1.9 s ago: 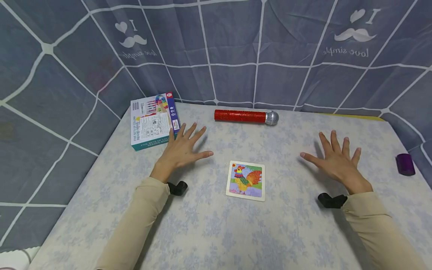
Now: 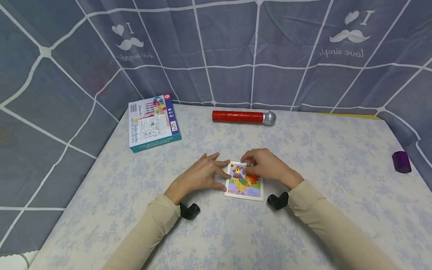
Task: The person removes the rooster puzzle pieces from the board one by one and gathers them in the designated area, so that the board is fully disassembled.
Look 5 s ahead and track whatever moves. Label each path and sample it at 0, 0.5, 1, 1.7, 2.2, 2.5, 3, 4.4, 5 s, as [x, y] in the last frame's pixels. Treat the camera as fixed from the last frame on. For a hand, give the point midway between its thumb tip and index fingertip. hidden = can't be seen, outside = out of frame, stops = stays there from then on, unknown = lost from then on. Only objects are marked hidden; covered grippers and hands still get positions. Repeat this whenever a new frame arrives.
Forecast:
rooster head puzzle piece: [236, 170] [235, 169] [235, 169] [235, 168] [235, 168] [234, 168] [252, 167] [273, 173] hidden
right hand: [241, 168] [236, 171] [236, 171] [235, 169] [234, 169] [234, 165] [252, 164] [269, 167] [248, 170]

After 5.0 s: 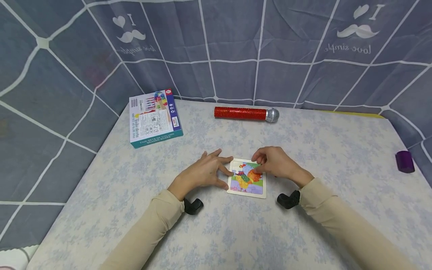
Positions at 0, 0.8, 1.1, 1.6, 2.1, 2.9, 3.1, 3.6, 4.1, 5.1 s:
blue sky puzzle piece: [247, 167] [247, 167] [247, 167] [247, 167] [246, 167] [248, 165] [247, 165] [247, 165] [245, 164] [272, 168]
right hand: [251, 167] [249, 169] [249, 169] [244, 169] [244, 168] [244, 166] [244, 164] [241, 169] [243, 162] [271, 165]

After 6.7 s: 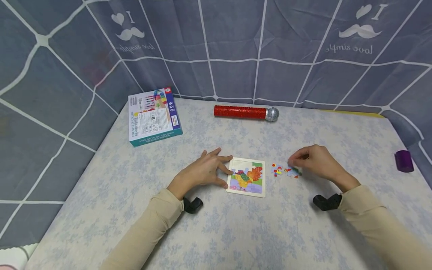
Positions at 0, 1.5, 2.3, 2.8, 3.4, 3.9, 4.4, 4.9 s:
green and red tail puzzle piece: [257, 169] [257, 170] [257, 169] [257, 168] [263, 167] [290, 171] [309, 176] [309, 176]
right hand: [287, 163] [253, 164] [253, 165] [254, 166] [260, 162] [287, 166] [306, 171] [306, 172]

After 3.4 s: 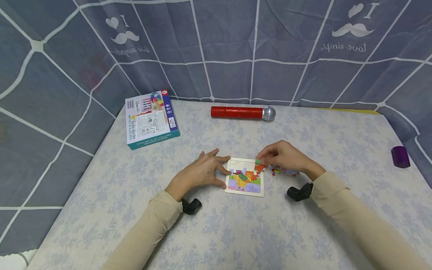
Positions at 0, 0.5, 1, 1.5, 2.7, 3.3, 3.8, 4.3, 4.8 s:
green and red tail puzzle piece: [260, 166] [287, 169] [306, 174] stops
right hand: [258, 161] [284, 164] [303, 168] [303, 169] [281, 158] [237, 173] stops

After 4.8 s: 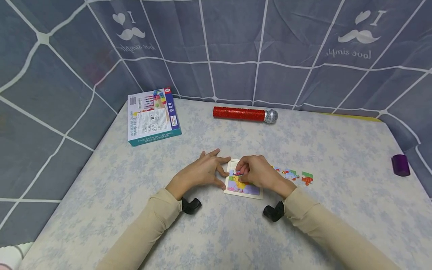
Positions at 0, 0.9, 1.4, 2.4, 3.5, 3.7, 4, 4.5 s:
rooster chest puzzle piece: [234, 176] [234, 176] [234, 176] [234, 174] [267, 182] [271, 183] stops
right hand: [236, 177] [236, 176] [236, 175] [236, 173] [270, 181] [274, 182] stops

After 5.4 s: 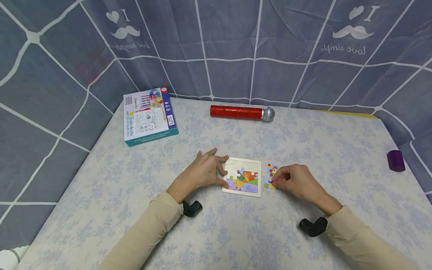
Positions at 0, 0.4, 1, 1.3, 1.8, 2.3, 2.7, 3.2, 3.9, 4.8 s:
rooster body puzzle piece: [242, 177] [242, 177] [241, 177] [242, 178] [242, 177] [256, 177] [277, 182] [286, 186] [287, 188] hidden
right hand: [272, 183] [261, 175] [243, 176] [244, 177] [244, 175] [259, 175] [280, 180] [289, 184] [288, 184] [255, 177]

